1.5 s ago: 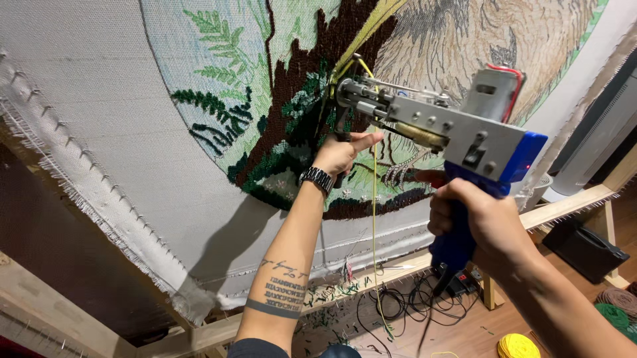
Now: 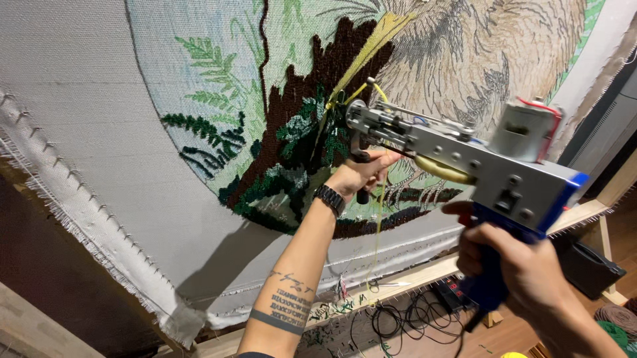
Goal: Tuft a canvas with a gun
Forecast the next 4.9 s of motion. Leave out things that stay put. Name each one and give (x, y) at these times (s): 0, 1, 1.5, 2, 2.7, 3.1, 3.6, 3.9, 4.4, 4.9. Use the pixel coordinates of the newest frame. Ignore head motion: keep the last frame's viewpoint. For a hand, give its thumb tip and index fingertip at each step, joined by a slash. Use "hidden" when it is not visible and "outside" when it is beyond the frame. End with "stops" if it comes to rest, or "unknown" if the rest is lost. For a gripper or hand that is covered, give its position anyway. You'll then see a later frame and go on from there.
silver and blue tufting gun: (493, 179) (569, 200) (573, 205) (576, 206) (572, 207) (568, 206) (569, 209) (562, 209) (561, 203) (528, 177)
left hand: (398, 156)/(397, 167) (440, 186)/(437, 173) (332, 113)/(330, 102) (328, 108)/(329, 108) (324, 117)/(325, 118) (341, 124)/(335, 124) (329, 123)/(332, 131) (331, 116)/(330, 110) (334, 140)/(342, 152) (391, 195)/(402, 178)
right hand: (468, 228)/(446, 217) (558, 262)/(524, 247) (568, 266)/(530, 239) (576, 272)/(536, 244) (577, 276)/(533, 242) (574, 275)/(529, 242) (578, 279)/(532, 244) (573, 280)/(530, 248) (570, 273)/(526, 237) (530, 238)/(488, 210)

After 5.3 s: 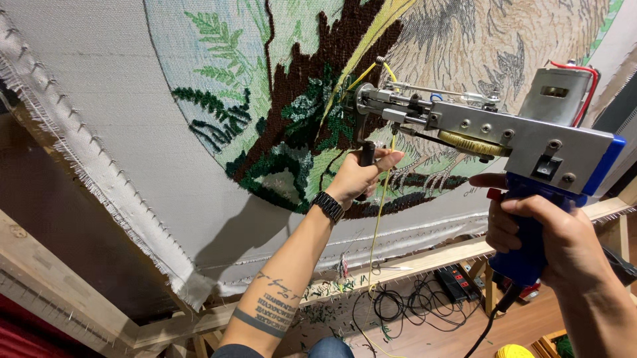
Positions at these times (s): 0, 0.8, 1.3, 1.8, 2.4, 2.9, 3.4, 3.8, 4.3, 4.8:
silver and blue tufting gun: (518, 147) (455, 125) (457, 127) (451, 117) (477, 150) (526, 166) (525, 158) (531, 159) (511, 158) (490, 140)
left hand: (399, 156)/(395, 160) (376, 138)/(381, 139) (362, 139)/(368, 139) (368, 128)/(365, 135) (386, 144)/(386, 151) (409, 148)/(409, 153) (353, 97)/(336, 98) (345, 96)/(344, 95) (395, 163)/(407, 167) (386, 152)/(397, 157)
right hand: (511, 204)/(472, 180) (435, 178)/(419, 163) (423, 177)/(410, 172) (419, 167)/(402, 157) (451, 203)/(428, 193) (497, 229)/(467, 206) (505, 220)/(477, 200) (510, 223)/(481, 201) (492, 222)/(461, 201) (473, 203)/(445, 186)

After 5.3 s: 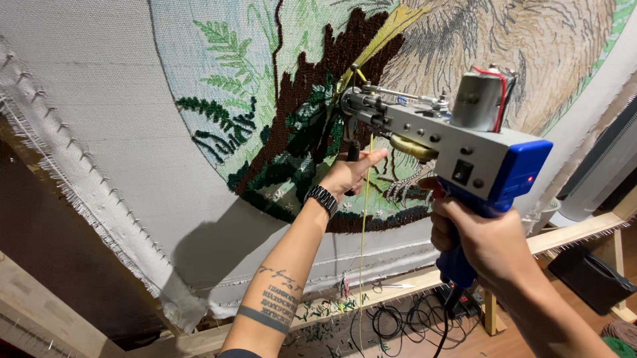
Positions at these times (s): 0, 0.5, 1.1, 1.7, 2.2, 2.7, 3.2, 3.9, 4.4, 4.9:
silver and blue tufting gun: (453, 144) (461, 141) (467, 140) (471, 126) (498, 145) (574, 183) (623, 195) (615, 207) (608, 209) (583, 213)
left hand: (385, 152)/(385, 158) (373, 150)/(370, 150) (379, 144)/(380, 146) (380, 137)/(381, 135) (398, 150)/(403, 143) (435, 156)/(441, 156) (348, 109)/(346, 96) (338, 98)/(339, 101) (346, 102)/(346, 101) (387, 169)/(394, 181)
right hand: (432, 196)/(421, 189) (430, 197)/(420, 193) (438, 198)/(455, 213) (439, 182)/(423, 176) (470, 204)/(485, 224) (556, 259)/(517, 225) (601, 276)/(559, 232) (600, 280)/(555, 236) (592, 282)/(598, 304) (574, 283)/(528, 247)

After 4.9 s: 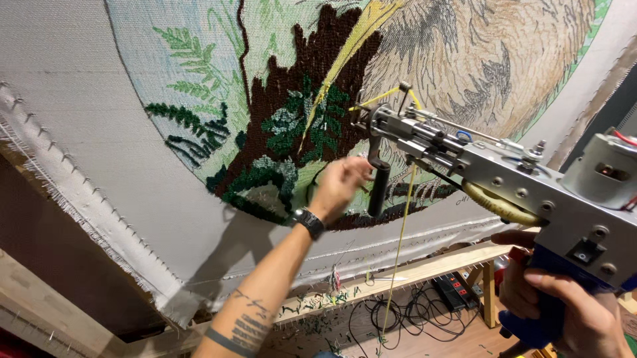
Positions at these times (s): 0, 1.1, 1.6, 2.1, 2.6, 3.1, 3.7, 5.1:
silver and blue tufting gun: (542, 204) (506, 182) (485, 159) (458, 148) (441, 131) (449, 121) (516, 159) (576, 192)
left hand: (360, 162)/(371, 174) (387, 196)/(385, 200) (379, 176)/(382, 172) (373, 168)/(375, 167) (361, 152)/(362, 150) (364, 143)/(365, 139) (391, 152)/(398, 149) (329, 72)/(305, 102)
right hand: (530, 273)/(492, 238) (490, 248)/(458, 217) (471, 225)/(439, 199) (435, 213)/(418, 198) (411, 186)/(397, 183) (416, 179)/(401, 174) (491, 231)/(458, 207) (561, 263)/(522, 227)

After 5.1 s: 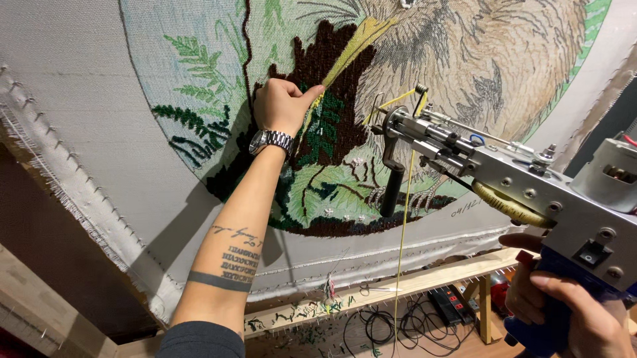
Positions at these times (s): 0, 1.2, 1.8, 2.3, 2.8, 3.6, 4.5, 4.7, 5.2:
silver and blue tufting gun: (549, 207) (539, 236) (609, 326) (554, 312) (521, 274) (469, 220) (428, 198) (413, 199) (421, 186)
left hand: (323, 86)/(298, 113) (408, 227)/(410, 213) (450, 294)/(441, 293) (436, 258)/(432, 265) (383, 221)/(361, 240) (357, 167)/(352, 196) (353, 168)/(348, 186) (349, 166)/(344, 184) (359, 153)/(352, 167)
right hand: (534, 274)/(500, 239) (615, 292)/(584, 278) unknown

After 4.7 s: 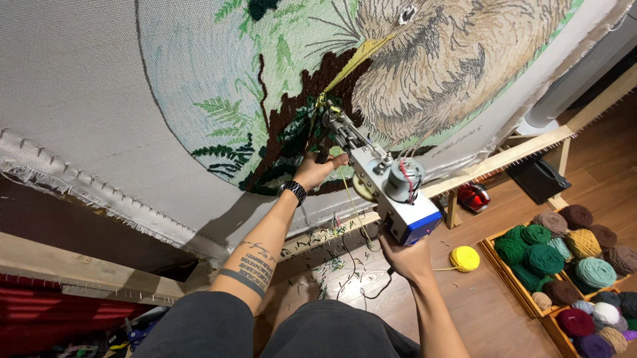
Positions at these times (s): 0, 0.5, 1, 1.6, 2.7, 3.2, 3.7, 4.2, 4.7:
silver and blue tufting gun: (390, 189) (396, 182) (398, 181) (458, 208) (522, 215) (515, 208) (519, 200) (549, 189) (590, 207)
left hand: (343, 162)/(339, 171) (350, 153)/(343, 155) (350, 145)/(347, 142) (383, 166)/(366, 177) (330, 96)/(309, 125) (321, 111)/(323, 113) (331, 116)/(329, 118) (405, 186)/(401, 177) (468, 220)/(463, 211)
right hand: (378, 232)/(385, 227) (384, 219)/(381, 215) (390, 218)/(385, 212) (441, 237)/(444, 244) (504, 246)/(517, 253) (500, 239)/(493, 225) (508, 232)/(520, 230) (544, 229)/(553, 224) (600, 252)/(600, 247)

